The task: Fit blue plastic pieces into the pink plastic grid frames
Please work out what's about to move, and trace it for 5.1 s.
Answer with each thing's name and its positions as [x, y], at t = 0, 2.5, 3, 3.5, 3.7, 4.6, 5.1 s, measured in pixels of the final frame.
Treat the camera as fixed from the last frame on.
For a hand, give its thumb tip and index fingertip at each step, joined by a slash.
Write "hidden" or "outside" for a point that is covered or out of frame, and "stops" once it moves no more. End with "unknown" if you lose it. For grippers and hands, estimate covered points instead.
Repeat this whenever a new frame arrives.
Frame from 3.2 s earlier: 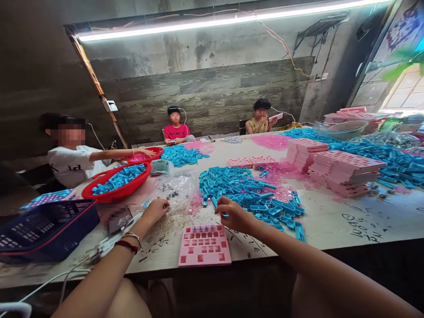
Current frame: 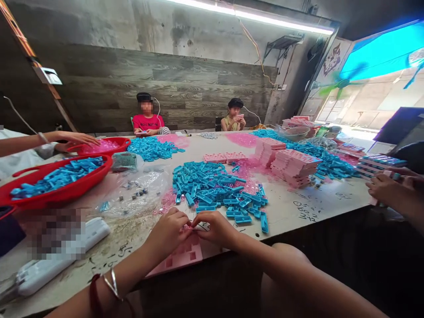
pink plastic grid frame: [176, 252] [187, 236] [189, 239] [178, 247] [174, 253] [176, 252] [177, 255]

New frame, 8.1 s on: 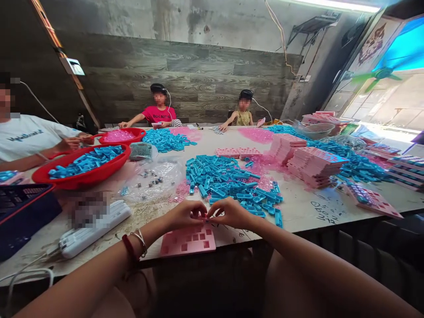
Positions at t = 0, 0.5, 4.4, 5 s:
pink plastic grid frame: [189, 237] [188, 237] [207, 223] [207, 225]
right hand: [210, 221]/[207, 219] [210, 222]/[207, 222] [197, 217]/[209, 226] [198, 218]/[207, 228]

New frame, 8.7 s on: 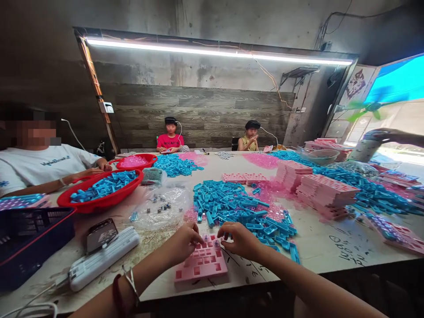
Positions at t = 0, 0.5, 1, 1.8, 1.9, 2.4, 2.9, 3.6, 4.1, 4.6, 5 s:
left hand: [195, 246]/[208, 248] [207, 244]/[214, 243] [213, 246]/[218, 248] [211, 245]/[216, 253] [211, 245]/[215, 252] [210, 245]/[215, 248] [207, 250]/[209, 241] [209, 248]/[209, 245] [211, 247]/[211, 247] [212, 249]/[210, 250] [212, 249]/[216, 238]
right hand: [225, 242]/[219, 240] [226, 243]/[220, 241] [224, 242]/[214, 238] [224, 249]/[213, 246] [224, 249]/[212, 246] [226, 248]/[214, 247] [220, 245]/[214, 242] [216, 250]/[211, 250] [214, 250]/[211, 252] [210, 249]/[211, 257] [210, 250]/[209, 258]

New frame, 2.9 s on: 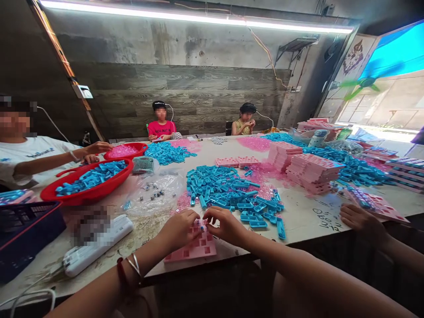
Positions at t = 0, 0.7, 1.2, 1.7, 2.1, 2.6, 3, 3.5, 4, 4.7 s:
pink plastic grid frame: [191, 242] [192, 243] [191, 244] [193, 247] [194, 246] [193, 244] [192, 244] [192, 242] [198, 238] [184, 237]
left hand: [199, 230]/[200, 222] [200, 229]/[200, 226] [202, 228]/[202, 227] [204, 229]/[202, 230] [203, 229]/[207, 219] [203, 228]/[208, 214] [202, 226]/[210, 212] [196, 228]/[203, 207] [200, 224]/[209, 216] [189, 222]/[198, 210]
right hand: [210, 225]/[204, 223] [207, 230]/[202, 230] [205, 230]/[202, 232] [201, 230]/[202, 236] [202, 230]/[200, 238] [201, 229]/[204, 235] [200, 230]/[202, 234] [208, 222]/[203, 223] [203, 232]/[204, 234] [212, 208]/[208, 204]

